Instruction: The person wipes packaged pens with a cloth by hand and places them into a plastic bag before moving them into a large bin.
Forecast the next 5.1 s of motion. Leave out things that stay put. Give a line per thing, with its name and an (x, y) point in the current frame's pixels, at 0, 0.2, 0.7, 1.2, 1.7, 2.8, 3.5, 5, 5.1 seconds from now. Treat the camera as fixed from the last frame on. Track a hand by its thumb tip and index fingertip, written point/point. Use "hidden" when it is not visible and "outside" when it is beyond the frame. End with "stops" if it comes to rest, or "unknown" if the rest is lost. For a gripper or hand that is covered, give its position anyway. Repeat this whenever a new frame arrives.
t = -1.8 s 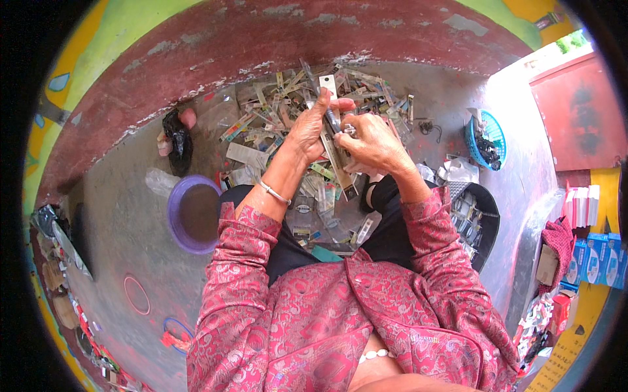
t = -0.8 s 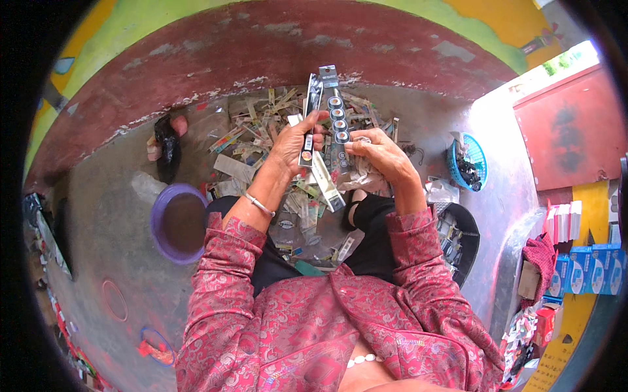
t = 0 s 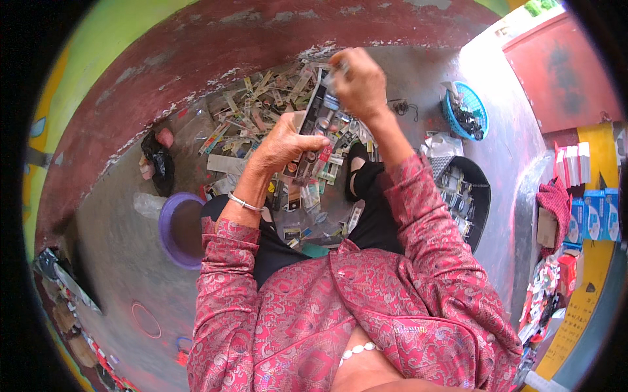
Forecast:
off-white cloth: (339, 76) (366, 76) (337, 112) (367, 80) (367, 74) (354, 122) (358, 122) (363, 118) (370, 111)
left hand: (327, 143)/(329, 132) (322, 129)/(323, 119) (325, 129)/(322, 129) (325, 137)/(329, 133) (321, 142)/(322, 138) (335, 127)/(334, 130) (326, 137)/(322, 132) (323, 120)/(337, 127) (311, 116)/(333, 129)
right hand: (340, 70)/(337, 63) (370, 60)/(370, 55) (326, 88)/(327, 92) (375, 54)/(374, 56) (376, 55)/(377, 52) (333, 86)/(338, 94) (334, 86)/(335, 88) (340, 90)/(344, 93) (344, 89)/(344, 90)

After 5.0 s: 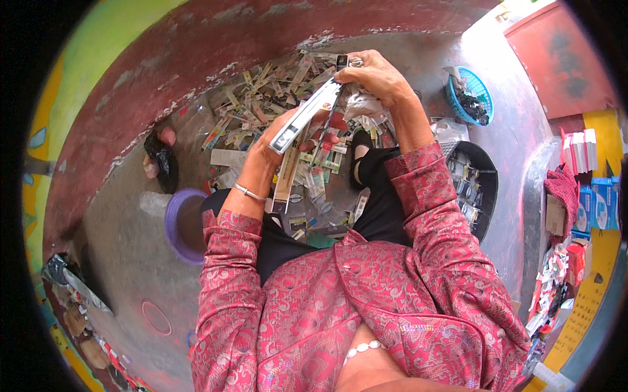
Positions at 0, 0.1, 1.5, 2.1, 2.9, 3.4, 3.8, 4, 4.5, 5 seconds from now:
bunch of packaged pens: (307, 120) (318, 125) (285, 128) (275, 108) (271, 106) (268, 104) (268, 105) (266, 105) (272, 101) (277, 99)
off-white cloth: (362, 102) (368, 94) (293, 118) (308, 128) (328, 142) (334, 139) (340, 141) (329, 126) (328, 129) (333, 126)
left hand: (321, 106)/(336, 113) (308, 103)/(332, 115) (283, 92)/(297, 92) (270, 81)/(291, 77) (263, 71)/(269, 82) (259, 74)/(278, 73) (261, 74)/(277, 76) (252, 69)/(271, 79) (273, 76)/(277, 81) (271, 82)/(277, 76)
right hand: (336, 75)/(341, 78) (339, 73)/(340, 75) (292, 103)/(298, 99) (303, 124)/(306, 111) (308, 108)/(311, 112) (311, 102)/(314, 117) (309, 107)/(309, 115) (304, 119)/(304, 89) (314, 95)/(315, 97) (324, 82)/(322, 97)

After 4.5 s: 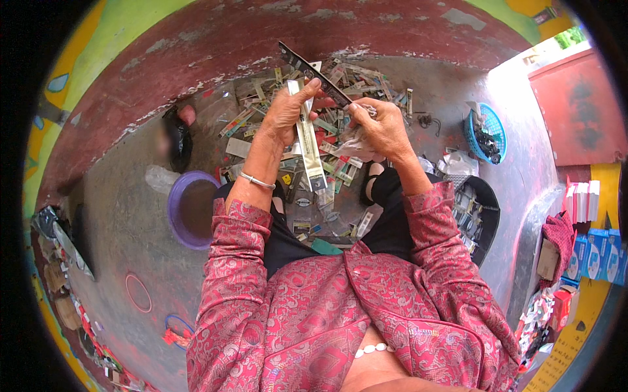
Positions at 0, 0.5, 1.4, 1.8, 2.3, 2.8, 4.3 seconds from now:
bunch of packaged pens: (311, 104) (315, 103) (313, 110) (304, 117) (309, 108) (311, 118) (319, 118)
off-white cloth: (358, 143) (363, 141) (386, 117) (331, 111) (357, 145) (354, 132) (371, 110)
left hand: (318, 81)/(319, 86) (314, 85)/(320, 81) (304, 80)/(319, 86) (294, 84)/(314, 91) (299, 76)/(323, 81) (318, 84)/(325, 86) (328, 94)/(329, 96)
right hand: (353, 108)/(352, 110) (364, 98)/(358, 111) (388, 83)/(385, 91) (339, 112)/(340, 103) (345, 115)/(342, 123) (334, 125)/(346, 103) (367, 79)/(372, 79)

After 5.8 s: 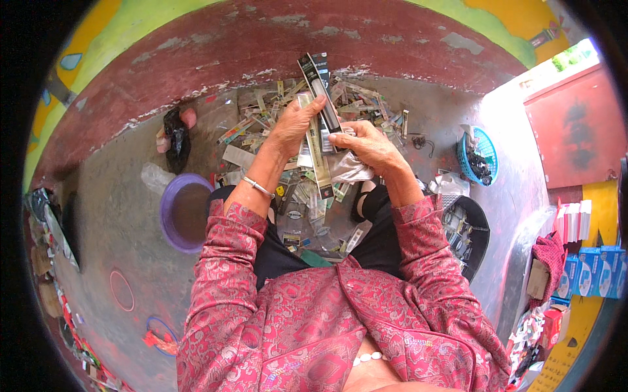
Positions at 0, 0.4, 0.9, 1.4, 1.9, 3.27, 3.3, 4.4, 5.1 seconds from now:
bunch of packaged pens: (321, 116) (326, 123) (311, 127) (309, 129) (313, 112) (301, 121) (301, 120) (311, 117) (300, 127)
off-white cloth: (350, 167) (362, 164) (365, 165) (347, 167) (353, 154) (357, 154) (354, 158) (339, 177) (355, 178)
left hand: (321, 95)/(332, 104) (326, 93)/(343, 103) (319, 97)/(336, 95) (322, 104)/(326, 108) (310, 90)/(325, 99) (316, 95)/(335, 96) (318, 96)/(337, 98) (302, 105)/(303, 76) (286, 82)/(296, 75)
right hand: (332, 136)/(333, 147) (352, 135)/(358, 131) (345, 137)/(349, 133) (342, 138)/(337, 124) (352, 119)/(351, 118) (346, 121)/(350, 118) (333, 129)/(340, 121) (324, 140)/(327, 149) (338, 161)/(334, 133)

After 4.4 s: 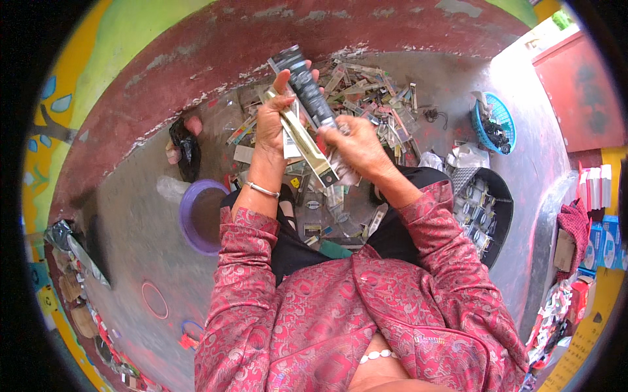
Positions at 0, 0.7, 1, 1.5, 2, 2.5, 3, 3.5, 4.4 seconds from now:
bunch of packaged pens: (305, 110) (296, 121) (308, 128) (291, 140) (299, 137) (330, 137) (327, 143) (325, 139) (343, 129)
off-white cloth: (344, 167) (360, 167) (347, 157) (323, 176) (388, 130) (359, 144) (360, 153) (368, 116) (353, 113)
left hand: (293, 99)/(288, 70) (275, 77)/(284, 67) (288, 78)/(303, 74) (288, 95)/(304, 95) (307, 116)/(276, 86) (343, 130)/(348, 121) (340, 143)/(343, 130) (341, 138)/(344, 124) (334, 108)/(340, 108)
right hand: (323, 130)/(329, 139) (339, 151)/(331, 123) (336, 136)/(326, 127) (322, 165)/(300, 158) (396, 83)/(387, 88) (351, 108)/(352, 106) (354, 107)/(361, 116) (379, 84)/(379, 84) (347, 83)/(347, 80)

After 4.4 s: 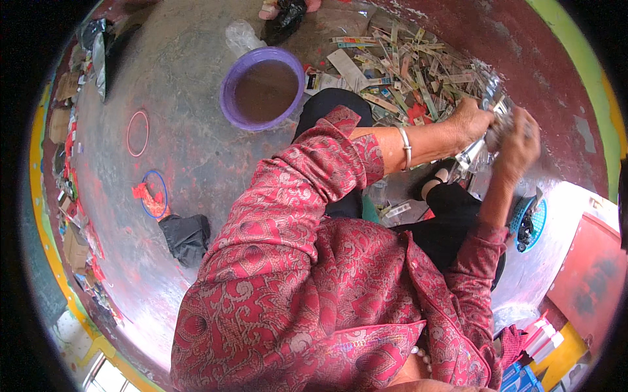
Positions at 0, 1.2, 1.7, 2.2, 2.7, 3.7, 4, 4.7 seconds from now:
bunch of packaged pens: (481, 132) (487, 123) (479, 121) (467, 132) (463, 128) (478, 96) (482, 113) (479, 96)
off-white cloth: (500, 131) (516, 136) (496, 157) (480, 166) (508, 122) (512, 137) (511, 152) (519, 141)
left hand: (491, 113)/(493, 117) (493, 125)/(495, 124) (488, 100)/(493, 115) (491, 109)/(497, 120) (483, 73)/(480, 86) (490, 64)/(507, 60) (498, 81)/(512, 79) (494, 60)/(509, 59)
right hand: (520, 111)/(518, 108) (536, 124)/(534, 129) (507, 123)/(499, 120) (492, 132)/(486, 125) (508, 132)/(518, 109) (527, 141)/(522, 129) (522, 143)/(509, 128) (539, 141)/(536, 148)

